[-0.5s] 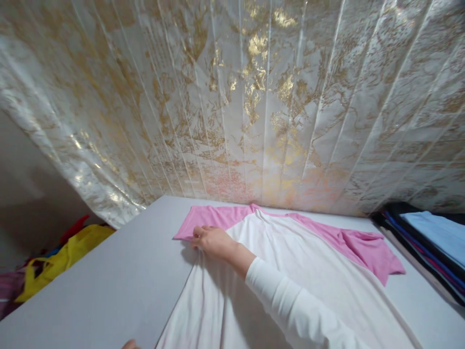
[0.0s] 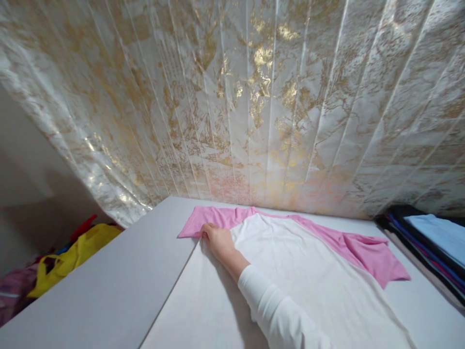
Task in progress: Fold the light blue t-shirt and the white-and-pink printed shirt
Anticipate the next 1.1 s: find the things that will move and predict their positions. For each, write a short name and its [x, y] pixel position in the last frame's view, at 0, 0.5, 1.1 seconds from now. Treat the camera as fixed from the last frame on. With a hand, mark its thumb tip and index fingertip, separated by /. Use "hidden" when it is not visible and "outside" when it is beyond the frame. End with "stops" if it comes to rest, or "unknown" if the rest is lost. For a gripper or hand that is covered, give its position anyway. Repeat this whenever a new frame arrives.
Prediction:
white-and-pink printed t-shirt: [276, 276] [273, 276] [276, 265]
right hand: [205, 233]/[203, 234] [255, 239]/[249, 226] [320, 231]/[319, 219]

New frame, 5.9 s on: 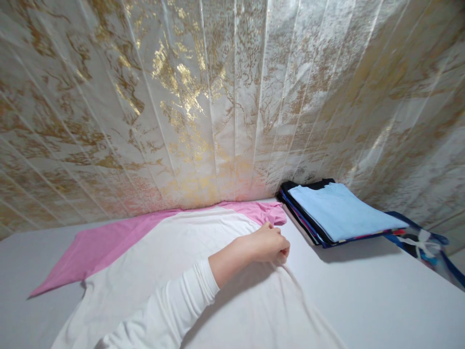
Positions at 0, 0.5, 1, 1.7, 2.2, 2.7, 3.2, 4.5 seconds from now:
white-and-pink printed t-shirt: [200, 271] [201, 272] [202, 273] [198, 297] [192, 321] outside outside outside
left hand: [284, 258]/[281, 259] [284, 245]/[285, 242] [253, 231]/[263, 220] [145, 249]/[151, 234] [102, 326]/[112, 288] outside unknown

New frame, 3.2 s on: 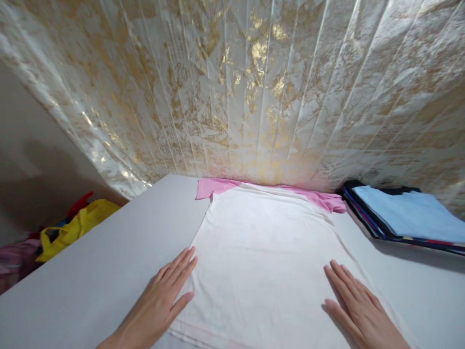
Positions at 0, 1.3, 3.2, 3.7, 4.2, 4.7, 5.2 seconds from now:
white-and-pink printed t-shirt: [265, 250] [270, 252] [270, 250] [265, 238] [263, 230] [265, 231] [267, 243]
left hand: [192, 293]/[201, 265] [177, 325]/[191, 325] unknown
right hand: [327, 305]/[324, 270] [207, 325]/[202, 332] [216, 258]/[213, 237] [222, 238]/[214, 225] [222, 221]/[218, 208] [229, 206]/[228, 195] [305, 229]/[298, 213]

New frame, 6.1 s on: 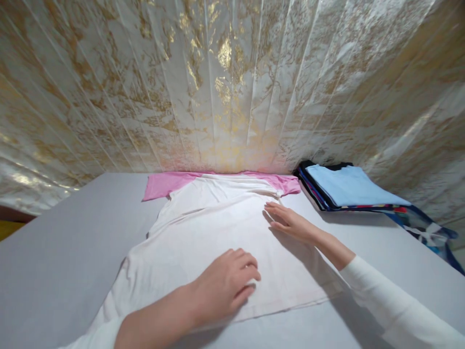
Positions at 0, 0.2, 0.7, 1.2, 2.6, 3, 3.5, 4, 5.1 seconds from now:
white-and-pink printed t-shirt: [222, 238] [221, 237] [227, 233] [227, 232] [226, 232] [226, 232] [231, 233] [227, 235] [221, 239]
left hand: [252, 288]/[258, 281] [314, 308]/[309, 292] [328, 300]/[321, 290] [327, 300]/[321, 291] [334, 307]/[327, 308] [321, 289]/[333, 288] [307, 310]/[315, 289] unknown
right hand: [270, 223]/[263, 211] [290, 228]/[282, 222] [293, 231]/[284, 228] [293, 232]/[284, 229] [292, 232]/[282, 226] [298, 228]/[285, 225] [288, 241]/[275, 231] [276, 230]/[269, 214] [256, 220]/[258, 205]

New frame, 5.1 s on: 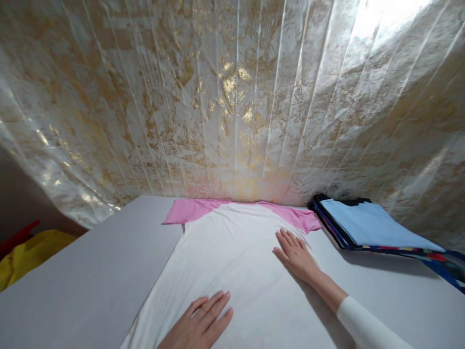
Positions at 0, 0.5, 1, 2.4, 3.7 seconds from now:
white-and-pink printed t-shirt: [240, 265] [240, 273] [240, 273] [240, 237] [236, 257]

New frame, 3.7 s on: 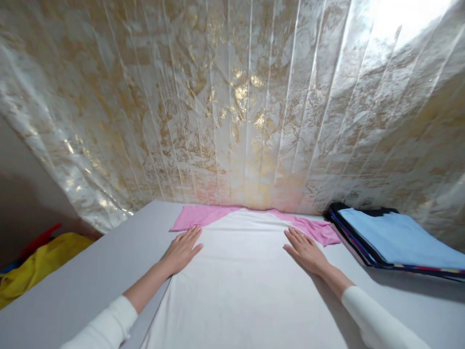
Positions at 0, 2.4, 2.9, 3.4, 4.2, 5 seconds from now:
white-and-pink printed t-shirt: [248, 271] [269, 265] [268, 266] [267, 269] [272, 291] [273, 294]
right hand: [285, 248]/[285, 233] [249, 208]/[251, 208] [247, 210]/[249, 209] [252, 214]/[250, 209] outside outside

